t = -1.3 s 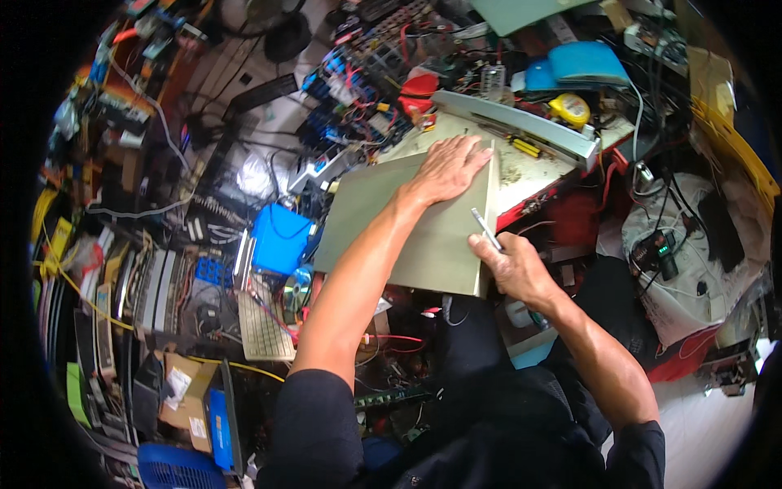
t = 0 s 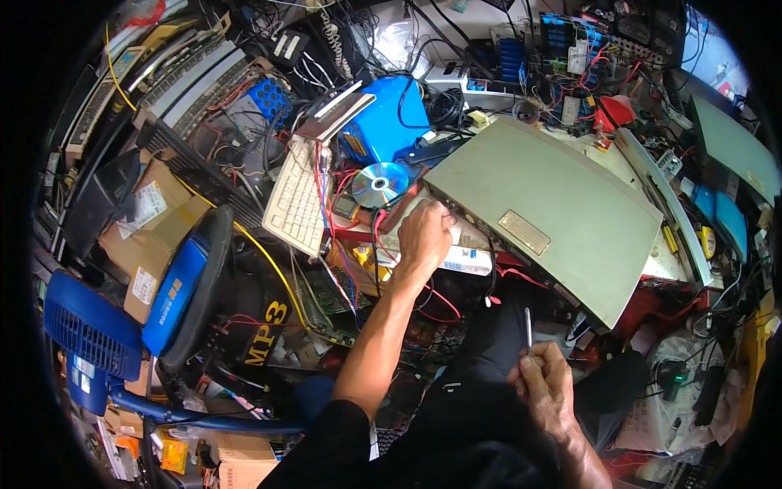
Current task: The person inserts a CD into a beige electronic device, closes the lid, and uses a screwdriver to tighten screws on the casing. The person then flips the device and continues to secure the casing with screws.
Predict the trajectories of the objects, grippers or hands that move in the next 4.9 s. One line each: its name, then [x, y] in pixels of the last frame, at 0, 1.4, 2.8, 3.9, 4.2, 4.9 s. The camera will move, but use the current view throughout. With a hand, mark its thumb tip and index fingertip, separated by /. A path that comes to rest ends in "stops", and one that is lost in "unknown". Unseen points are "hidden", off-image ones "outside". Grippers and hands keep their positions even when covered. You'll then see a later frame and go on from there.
green-handled screwdriver: [529, 342] [496, 352] [438, 302] [444, 311] [446, 313] [449, 317]
left hand: [449, 218]/[443, 216] [483, 325]/[486, 325] [427, 275]/[428, 289] [409, 346]/[407, 338] [390, 333]/[426, 340] [416, 359]/[418, 343]
right hand: [525, 360]/[521, 358] [499, 362]/[497, 364] [478, 267]/[458, 269] [488, 262]/[472, 264] [487, 260]/[470, 260] [499, 255]/[479, 251]

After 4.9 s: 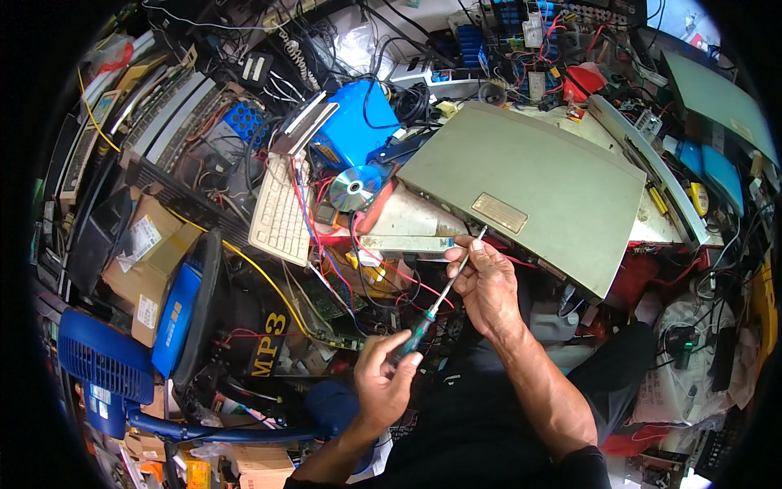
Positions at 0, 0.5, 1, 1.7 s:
left hand: [407, 352]/[408, 337] [406, 358]/[407, 336] [405, 356]/[389, 327] [395, 347]/[395, 327]

